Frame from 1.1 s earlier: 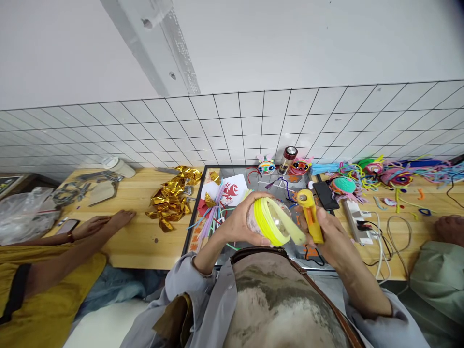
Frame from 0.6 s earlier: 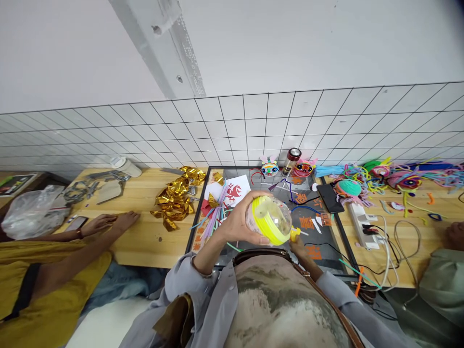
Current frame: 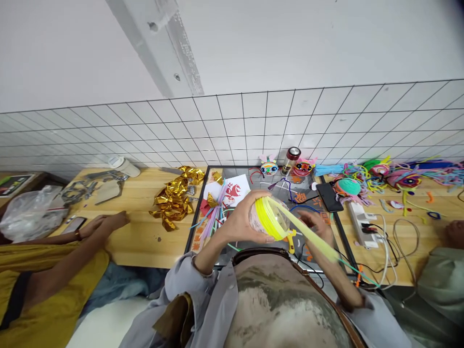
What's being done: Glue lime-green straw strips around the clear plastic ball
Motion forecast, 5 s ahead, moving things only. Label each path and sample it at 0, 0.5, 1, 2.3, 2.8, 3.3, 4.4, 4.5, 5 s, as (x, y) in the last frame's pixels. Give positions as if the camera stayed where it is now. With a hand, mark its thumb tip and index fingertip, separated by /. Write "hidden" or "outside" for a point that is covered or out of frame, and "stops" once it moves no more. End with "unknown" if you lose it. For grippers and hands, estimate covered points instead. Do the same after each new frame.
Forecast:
lime-green straw strips: (304, 230) (337, 244) (353, 251) (348, 258) (346, 255) (346, 254) (348, 251) (348, 252) (345, 246)
left hand: (275, 245)/(271, 196) (277, 246)/(275, 201) (279, 250)/(276, 201) (278, 252)/(274, 202) (278, 251)/(275, 202) (278, 251)/(276, 205) (278, 251)/(276, 208) stops
right hand: (296, 219)/(295, 217) (292, 215)/(283, 217) (291, 217)/(285, 220) (287, 221)/(279, 226) (286, 220)/(279, 225) (286, 219)/(279, 224) (284, 218)/(278, 221) stops

